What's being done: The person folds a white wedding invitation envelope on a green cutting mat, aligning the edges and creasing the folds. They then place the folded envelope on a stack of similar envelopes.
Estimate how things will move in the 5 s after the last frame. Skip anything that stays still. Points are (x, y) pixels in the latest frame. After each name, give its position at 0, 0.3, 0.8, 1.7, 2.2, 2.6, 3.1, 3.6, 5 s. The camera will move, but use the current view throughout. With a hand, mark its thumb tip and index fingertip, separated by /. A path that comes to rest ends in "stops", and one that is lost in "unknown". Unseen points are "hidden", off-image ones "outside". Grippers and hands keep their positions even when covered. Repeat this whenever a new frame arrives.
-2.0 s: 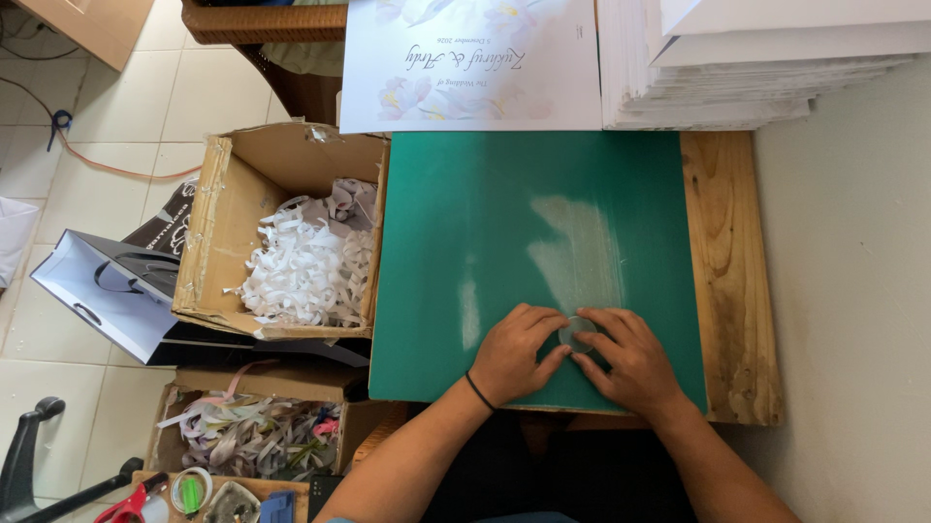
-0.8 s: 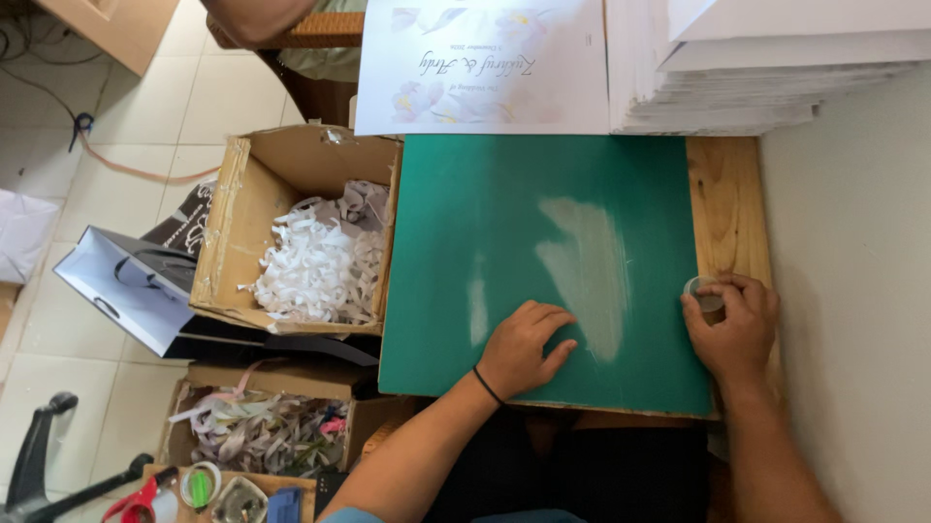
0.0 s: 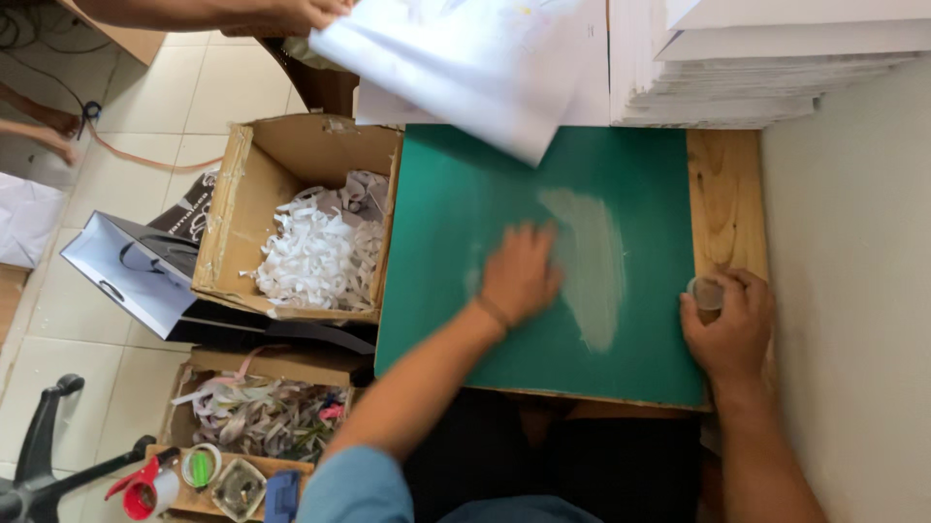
white floral wedding envelope: (465, 61) (461, 110) (484, 340) (550, 402) (520, 382) (525, 380) (526, 386) (528, 386) (571, 333)
left hand: (551, 270)/(550, 230) (498, 179)/(501, 174) (549, 356)/(539, 320) (541, 312)/(533, 260) (537, 330)/(552, 269) (544, 329)/(551, 272) (559, 314)/(553, 264) (525, 327)/(526, 296) (471, 276)/(435, 209)
right hand: (684, 297)/(710, 279) (688, 295)/(715, 267) (561, 369)/(560, 288) (564, 294)/(571, 266) (562, 342)/(551, 326) (592, 312)/(565, 292) (570, 327)/(563, 270) (576, 316)/(560, 270) (681, 306)/(680, 310)

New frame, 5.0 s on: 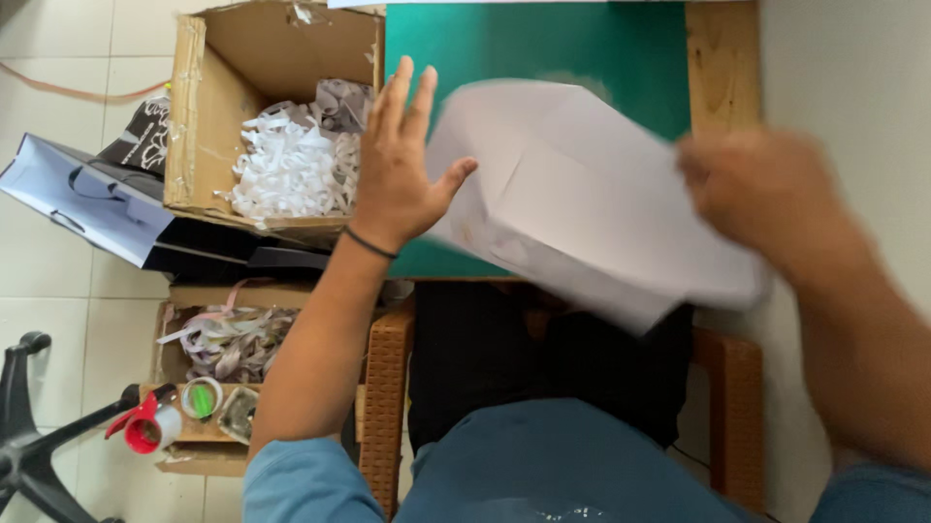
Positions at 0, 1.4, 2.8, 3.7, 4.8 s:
white floral wedding envelope: (582, 203) (574, 286) (573, 282) (544, 200) (543, 183)
left hand: (472, 161)/(431, 85) (524, 234)/(545, 173) (465, 262)/(462, 224) (530, 226)/(457, 168) (513, 217)/(431, 176)
right hand: (686, 172)/(683, 179) (589, 229)/(567, 201) (562, 236)/(553, 180) (633, 164)/(634, 144) (603, 292)/(599, 254)

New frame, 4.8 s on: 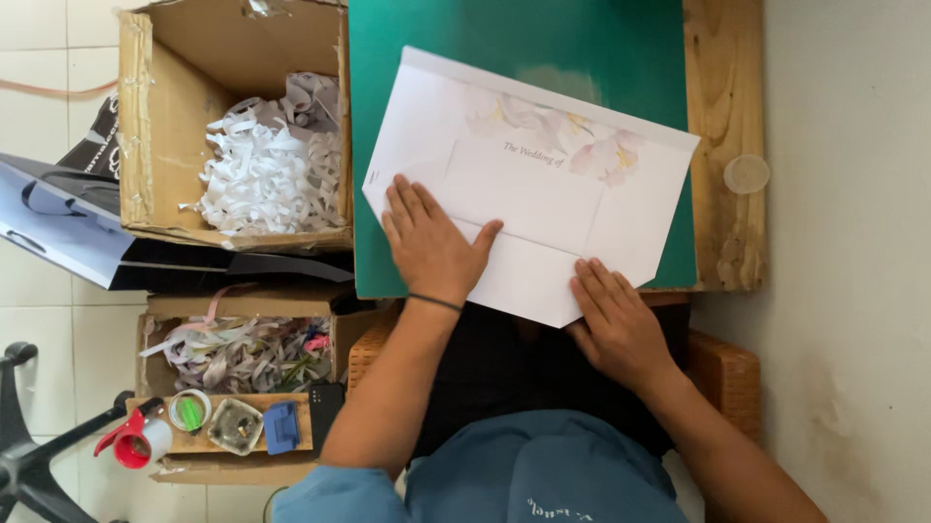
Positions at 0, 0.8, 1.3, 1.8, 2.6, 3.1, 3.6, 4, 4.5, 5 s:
small clear round plastic cup: (746, 174) (746, 174) (746, 174) (746, 174) (746, 174) (746, 174) (746, 174) (746, 174) (746, 174) (664, 202)
white floral wedding envelope: (529, 186) (539, 164) (537, 155) (537, 154) (534, 263) (533, 275) (533, 276) (536, 259) (526, 256) (575, 229)
left hand: (499, 222)/(409, 181) (464, 247)/(431, 260) (468, 248)/(464, 210) (425, 235)/(324, 203) (427, 264)/(421, 242) (457, 253)/(417, 264) (456, 254)/(428, 250) (510, 242)/(440, 202) (405, 237)/(311, 187) (499, 241)/(484, 205)
right hand: (595, 301)/(590, 262) (617, 240)/(643, 252) (611, 237)/(617, 219) (655, 224)/(698, 181) (640, 251)/(628, 239) (602, 249)/(634, 258) (602, 248)/(626, 229) (563, 238)/(607, 197) (651, 232)/(692, 186) (627, 196)/(631, 174)

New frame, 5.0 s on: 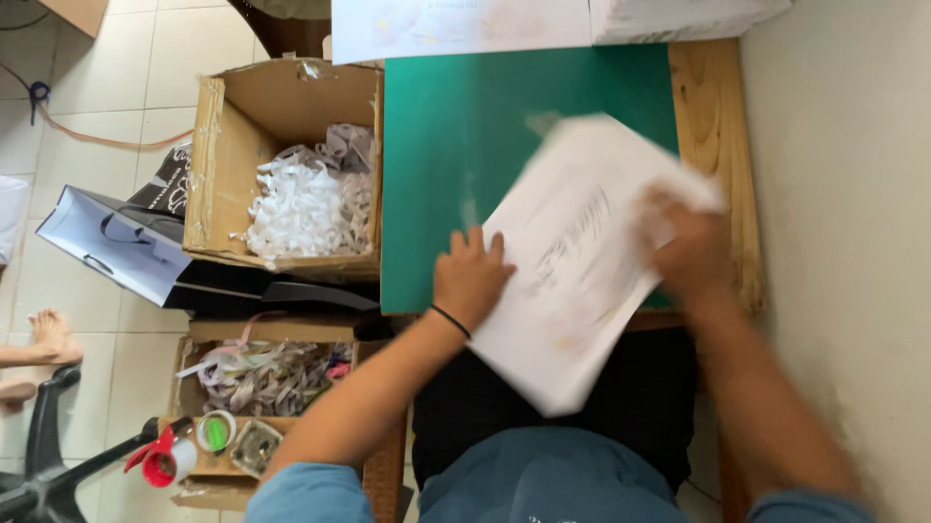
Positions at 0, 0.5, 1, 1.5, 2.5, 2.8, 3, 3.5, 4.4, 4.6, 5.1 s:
small clear round plastic cup: (659, 230) (548, 200) (550, 207) (592, 201) (668, 189) (698, 177) (698, 177) (698, 177) (697, 191) (696, 194) hidden
white floral wedding envelope: (582, 259) (564, 197) (565, 195) (588, 201) (552, 258) (527, 295) (525, 295) (523, 313) (486, 295) (482, 298) (478, 297)
left hand: (512, 270)/(498, 237) (522, 234)/(500, 173) (520, 232)/(502, 174) (532, 305)/(469, 220) (524, 169)/(490, 132) (523, 208)/(501, 158) (531, 231)/(503, 155) (533, 243)/(491, 162) (513, 191)/(515, 167) (515, 192)/(519, 159) (518, 194)/(515, 148)
right hand: (629, 228)/(632, 208) (548, 236)/(533, 217) (536, 246)/(528, 215) (525, 310)/(510, 281) (656, 204)/(665, 184) (541, 196)/(555, 150) (515, 183)/(528, 118) (525, 261)/(514, 196) (688, 208)/(692, 178) (694, 215)/(689, 199) (548, 210)/(537, 194)

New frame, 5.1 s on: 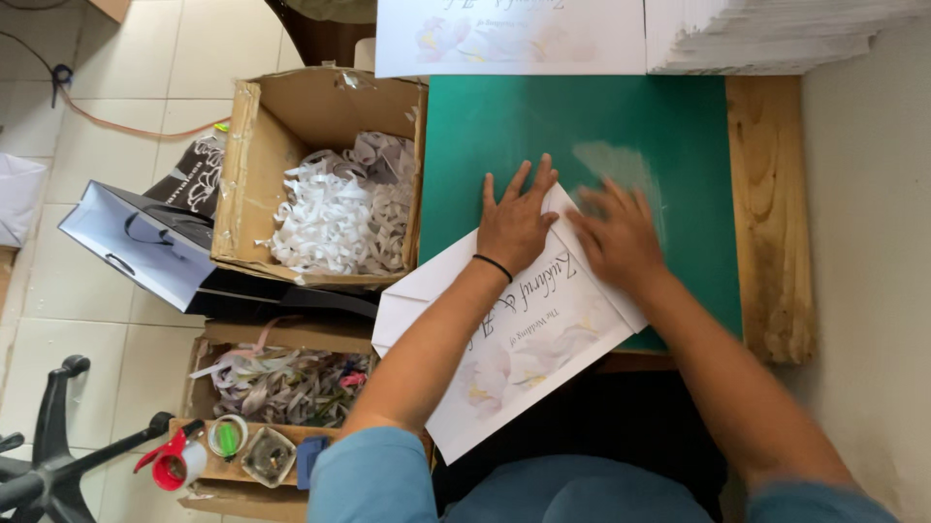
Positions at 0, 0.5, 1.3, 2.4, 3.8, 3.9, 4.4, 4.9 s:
small clear round plastic cup: hidden hidden (758, 259) (758, 259) (716, 264) (653, 289) (625, 246) (645, 217)
white floral wedding envelope: (506, 320) (500, 329) (560, 234) (585, 326) (519, 244) stops
left hand: (554, 216)/(555, 170) (549, 219)/(568, 194) (515, 412)/(494, 411) (560, 278)/(566, 209) (603, 280)/(592, 225) (601, 280)/(593, 230) (588, 278)/(583, 227) (597, 287)/(596, 235)
right hand: (584, 235)/(574, 218) (569, 262)/(559, 253) (634, 260)/(650, 230) (563, 251)/(592, 183) (705, 284)/(703, 271) (655, 300)/(655, 289) (608, 263)/(604, 253) (615, 223)/(622, 219)

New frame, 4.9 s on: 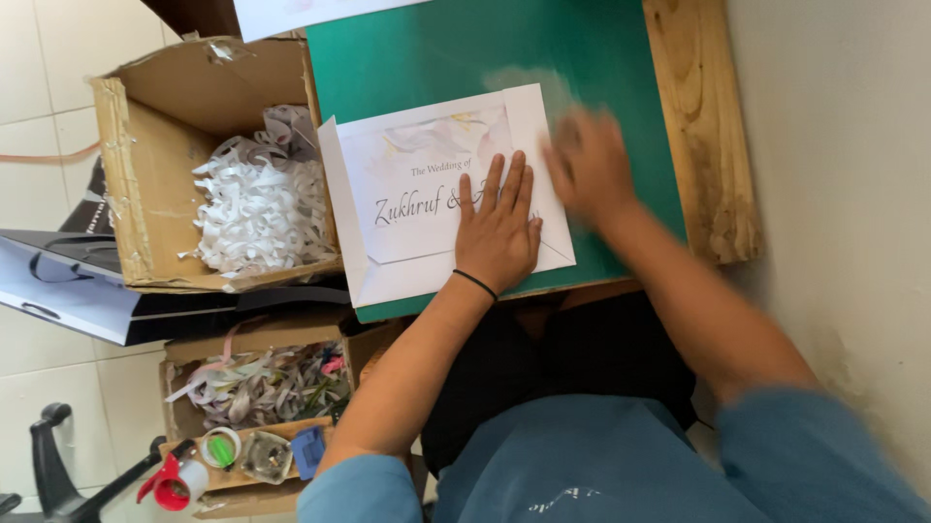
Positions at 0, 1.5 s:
small clear round plastic cup: (564, 138) (617, 147)
left hand: (539, 222)/(527, 168) (612, 111)/(640, 98)
right hand: (541, 150)/(549, 144) (597, 163)/(596, 144)

